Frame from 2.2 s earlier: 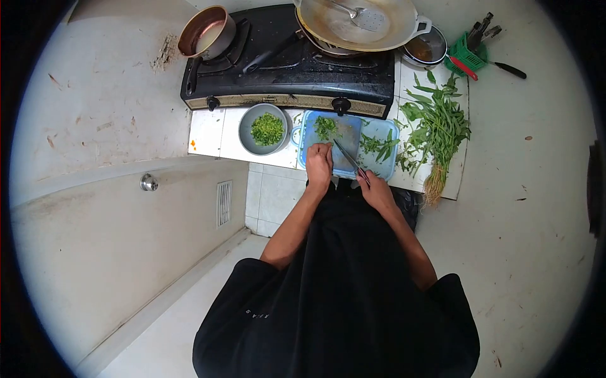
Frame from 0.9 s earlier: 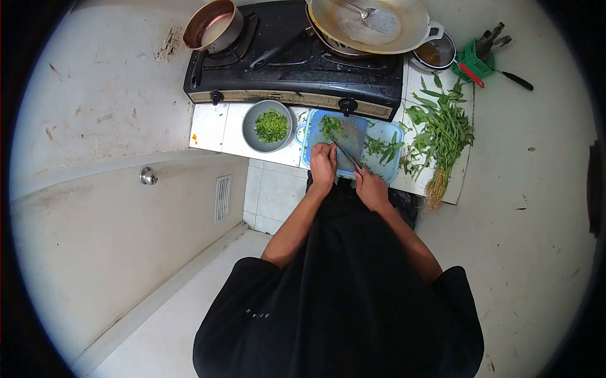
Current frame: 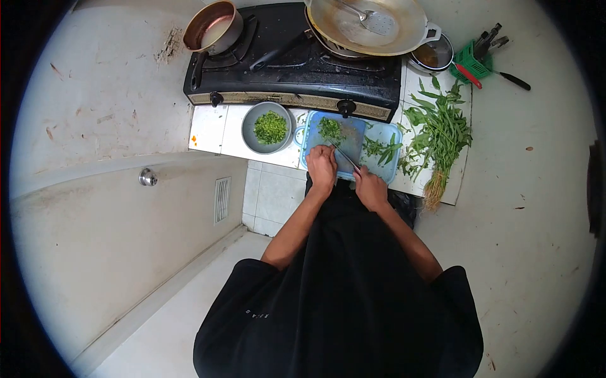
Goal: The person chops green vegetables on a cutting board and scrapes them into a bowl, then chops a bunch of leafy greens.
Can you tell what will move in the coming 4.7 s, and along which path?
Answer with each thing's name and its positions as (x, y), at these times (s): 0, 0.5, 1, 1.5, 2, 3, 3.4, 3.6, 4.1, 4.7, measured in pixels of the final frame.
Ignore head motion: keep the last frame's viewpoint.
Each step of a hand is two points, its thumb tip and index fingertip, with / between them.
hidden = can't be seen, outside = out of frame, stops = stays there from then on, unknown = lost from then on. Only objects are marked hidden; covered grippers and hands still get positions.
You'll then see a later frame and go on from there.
red-handled kitchen knife: (351, 163) (347, 162) (350, 160) (349, 161) (347, 163) (343, 156) (343, 158) (345, 160) (345, 156) (340, 155)

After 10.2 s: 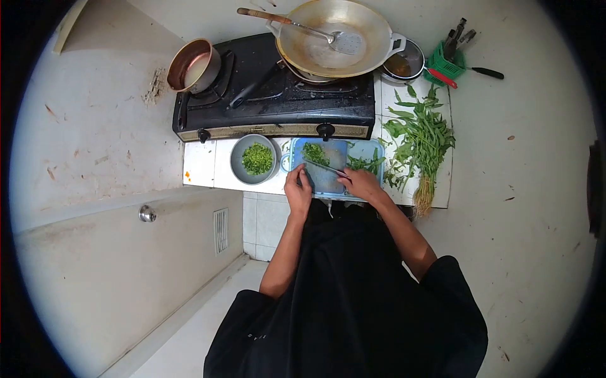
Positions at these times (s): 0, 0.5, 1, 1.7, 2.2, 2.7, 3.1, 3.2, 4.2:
red-handled kitchen knife: (329, 169) (377, 177) (385, 180) (383, 179) (387, 179) (391, 184) (385, 180) (384, 180) (361, 175)
small handful of green stalks: (358, 163) (360, 164) (361, 159) (346, 159) hidden hidden hidden hidden (315, 175)
left hand: (301, 169)/(302, 164) (360, 164)/(355, 158) (359, 156)/(358, 152) (344, 155)/(346, 155) (361, 151)/(362, 147) (366, 153)/(361, 143) (360, 159)/(362, 153) (359, 156)/(363, 150) (309, 176)/(313, 169)
right hand: (339, 178)/(346, 174) (377, 190)/(382, 193) (384, 196)/(389, 199) (383, 193)/(388, 195) (387, 195)/(391, 197) (389, 197)/(393, 200) (384, 194)/(389, 196) (383, 194)/(388, 197) (363, 189)/(369, 189)

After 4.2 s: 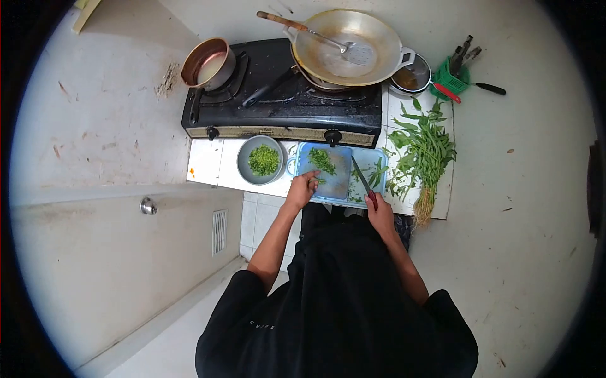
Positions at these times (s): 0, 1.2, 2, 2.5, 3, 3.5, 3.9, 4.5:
red-handled kitchen knife: (365, 182) (340, 193) stops
right hand: (366, 196)/(371, 196) (347, 203)/(354, 203) (345, 203)/(353, 202) (341, 205)/(348, 206) stops

